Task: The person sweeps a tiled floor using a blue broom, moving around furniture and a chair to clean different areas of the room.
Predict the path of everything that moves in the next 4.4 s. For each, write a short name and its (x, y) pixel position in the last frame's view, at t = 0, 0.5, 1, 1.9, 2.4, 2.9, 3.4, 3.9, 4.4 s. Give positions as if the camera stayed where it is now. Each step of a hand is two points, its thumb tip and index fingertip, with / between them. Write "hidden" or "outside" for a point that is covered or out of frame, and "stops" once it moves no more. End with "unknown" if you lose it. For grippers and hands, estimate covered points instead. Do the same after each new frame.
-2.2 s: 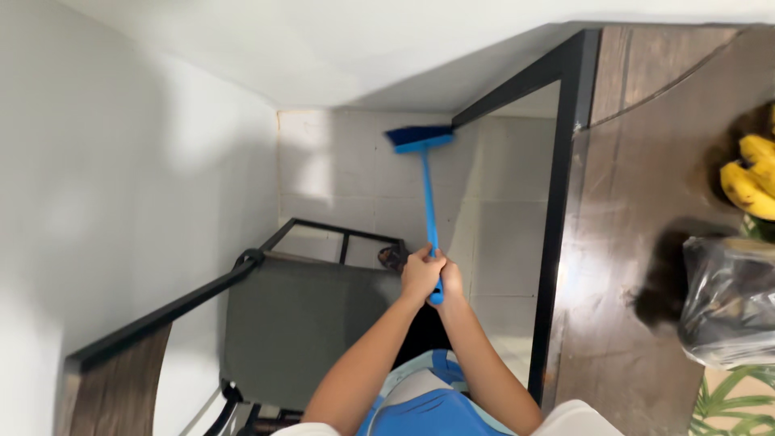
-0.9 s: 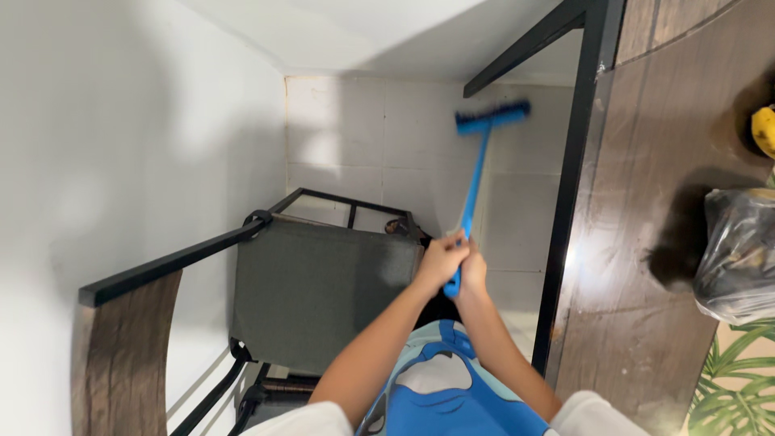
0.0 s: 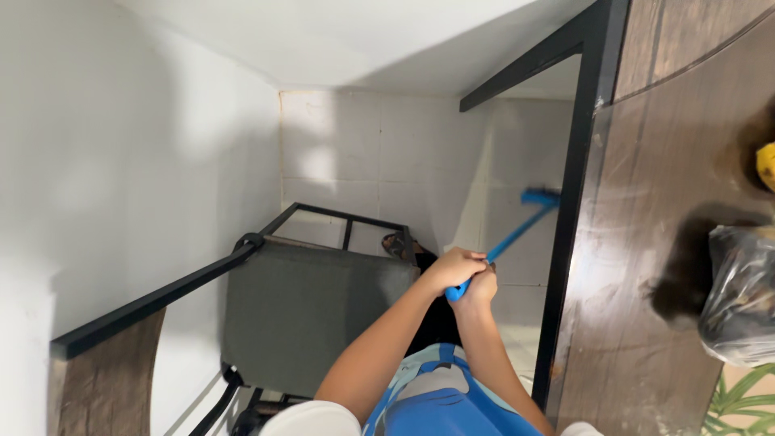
blue broom: (515, 234) (465, 260) (458, 254) (406, 240) (425, 229) (356, 246) (414, 229) (453, 222) (475, 189)
left hand: (485, 263)/(487, 256) (446, 323)/(449, 305) (467, 297)/(467, 285) (196, 363)/(184, 347) (421, 305)/(421, 297) (389, 284)/(387, 277) (402, 291)/(407, 277) (391, 287)/(402, 279) (403, 302)/(408, 294)
right hand: (490, 258)/(481, 249) (447, 309)/(442, 299) (466, 289)/(456, 291) (447, 299)/(442, 280) (468, 272)/(467, 268) (391, 274)/(389, 287) (436, 264)/(432, 262) (477, 262)/(471, 262) (492, 226)/(485, 235)

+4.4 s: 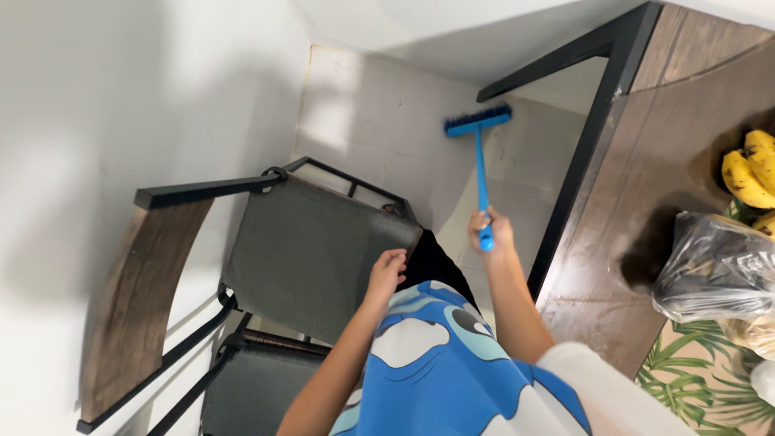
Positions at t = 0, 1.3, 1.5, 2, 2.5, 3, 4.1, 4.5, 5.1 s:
blue broom: (481, 172) (438, 178) (413, 176) (423, 174) (424, 163) (433, 199) (475, 229) (483, 236) (406, 323)
chair with grey cushion and wooden backrest: (297, 254) (297, 254) (297, 254) (306, 268) (305, 264) (308, 253) (335, 207) (340, 202) (340, 212)
left hand: (401, 257)/(406, 253) (173, 304)/(156, 287) (155, 276)/(108, 271) (164, 259)/(150, 269) (169, 252)/(150, 248) (165, 253)/(141, 268) (193, 214)/(175, 218) (198, 195)/(186, 202) (215, 216)/(200, 218)
right hand: (489, 207)/(481, 214) (454, 212)/(452, 208) (449, 209)/(447, 208) (453, 192)/(454, 200) (470, 189)/(463, 185) (473, 226)/(474, 234) (502, 286)/(497, 271) (480, 284)/(481, 276) (437, 328)/(437, 340)

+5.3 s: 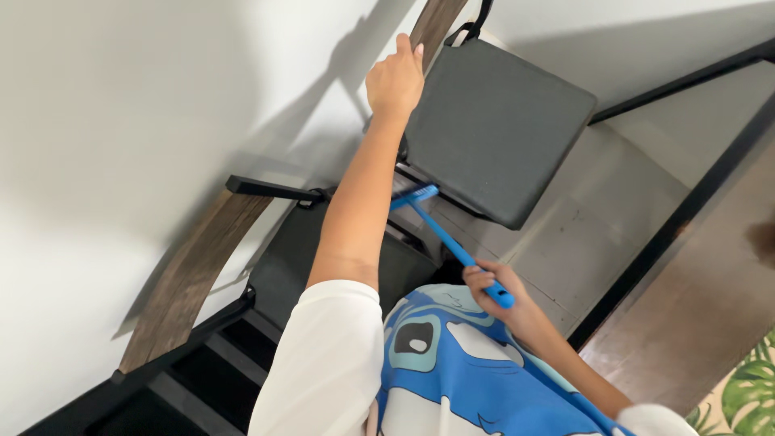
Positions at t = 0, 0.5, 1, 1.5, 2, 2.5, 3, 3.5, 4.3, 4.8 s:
blue broom: (446, 237) (442, 229) (490, 211) (409, 150) (448, 192) (437, 192) (469, 165) (454, 78) (445, 203) (519, 174)
chair with grey cushion and wooden backrest: (478, 124) (477, 126) (529, 118) (557, 118) (561, 124) (561, 127) (577, 54) stops
left hand: (420, 46)/(404, 50) (423, 66)/(412, 39) (514, 30)/outside (555, 39)/(549, 9) (579, 28)/(543, 30) (581, 25)/(544, 38) (503, 23)/(493, 28) (386, 195)/(387, 200) (379, 148)/(383, 153) (432, 111)/(430, 119)
right hand: (477, 256)/(480, 266) (475, 253)/(480, 265) (510, 243)/(510, 242) (430, 188)/(424, 199) (452, 225)/(455, 228) (438, 209)/(442, 218) (483, 199)/(490, 208) (441, 108)/(438, 116) (454, 254)/(446, 253) (503, 216)/(501, 210)

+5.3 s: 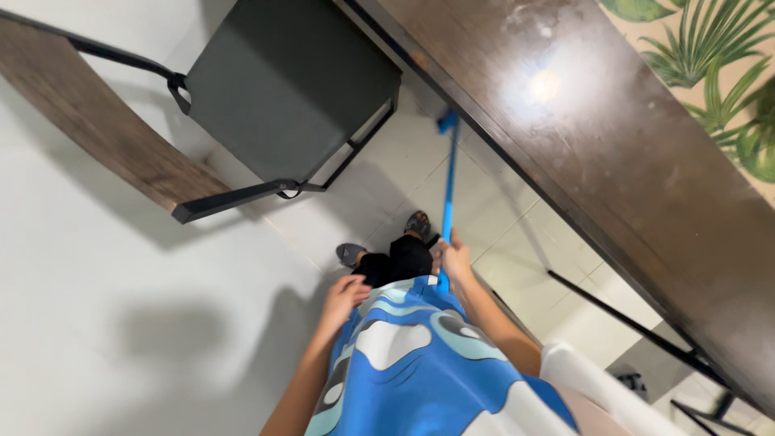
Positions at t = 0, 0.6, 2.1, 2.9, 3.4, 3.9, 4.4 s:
blue broom: (449, 194) (419, 202) (420, 202) (502, 230) (476, 236) (466, 219) (462, 225)
left hand: (358, 276)/(364, 274) (427, 265)/(425, 255) (411, 236)/(415, 245) (483, 245)/(487, 255) (479, 278)/(475, 287) (472, 259)/(472, 274) (457, 271)/(454, 280)
right hand: (441, 244)/(449, 229) (423, 267)/(421, 254) (404, 237)/(409, 229) (482, 252)/(489, 245) (470, 280)/(466, 273) (481, 273)/(472, 261) (483, 279)/(480, 271)

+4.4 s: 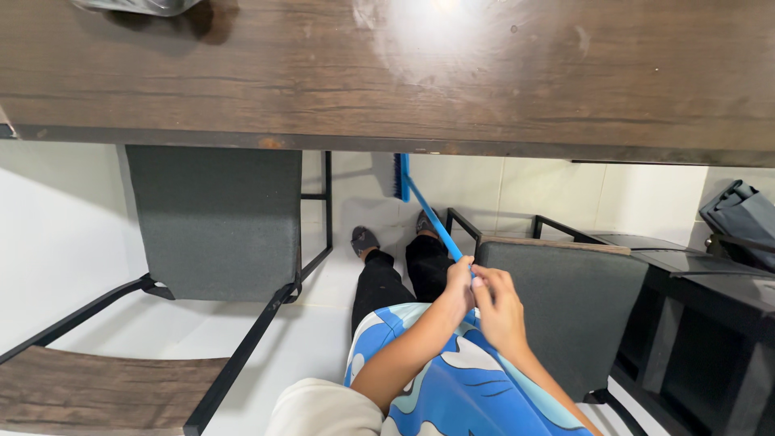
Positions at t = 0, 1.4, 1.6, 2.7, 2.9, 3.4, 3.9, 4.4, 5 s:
blue broom: (436, 224) (429, 179) (380, 187) (394, 182) (403, 188) (443, 212) (501, 226) (547, 184) (580, 174)
left hand: (470, 256)/(474, 266) (440, 230)/(431, 218) (408, 234)/(400, 222) (405, 218)/(400, 204) (418, 223)/(413, 211) (446, 255)/(451, 250) (433, 254)/(440, 254) (531, 207)/(527, 216) (569, 201)/(571, 201)
right hand: (477, 280)/(472, 269) (426, 209)/(429, 208) (396, 217)/(396, 217) (400, 204)/(404, 190) (411, 211)/(416, 201) (441, 252)/(446, 240) (440, 244)/(440, 239) (509, 202)/(501, 204) (543, 186)/(532, 191)

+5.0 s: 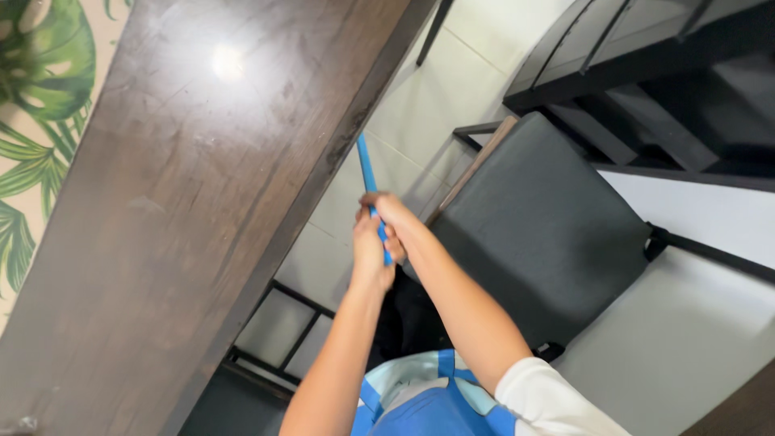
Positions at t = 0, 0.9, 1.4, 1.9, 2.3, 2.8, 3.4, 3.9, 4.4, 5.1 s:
blue broom: (367, 170) (360, 247) (336, 216) (321, 264) (299, 268) (264, 325) (260, 347) (249, 315) (272, 333) (248, 321)
left hand: (376, 216)/(375, 217) (318, 337)/(324, 323) (325, 317)/(332, 302) (341, 279)/(348, 278) (308, 299)/(322, 296) (277, 326)/(282, 318) (289, 360)/(279, 347) (265, 304)/(260, 306) (310, 349)/(287, 345) (275, 311)/(272, 313)
right hand: (366, 202)/(364, 216) (318, 316)/(319, 319) (322, 292)/(324, 286) (334, 294)/(335, 291) (300, 288)/(300, 250) (276, 327)/(274, 315) (281, 360)/(277, 340) (273, 282)/(281, 285) (317, 332)/(313, 319) (264, 308)/(255, 306)

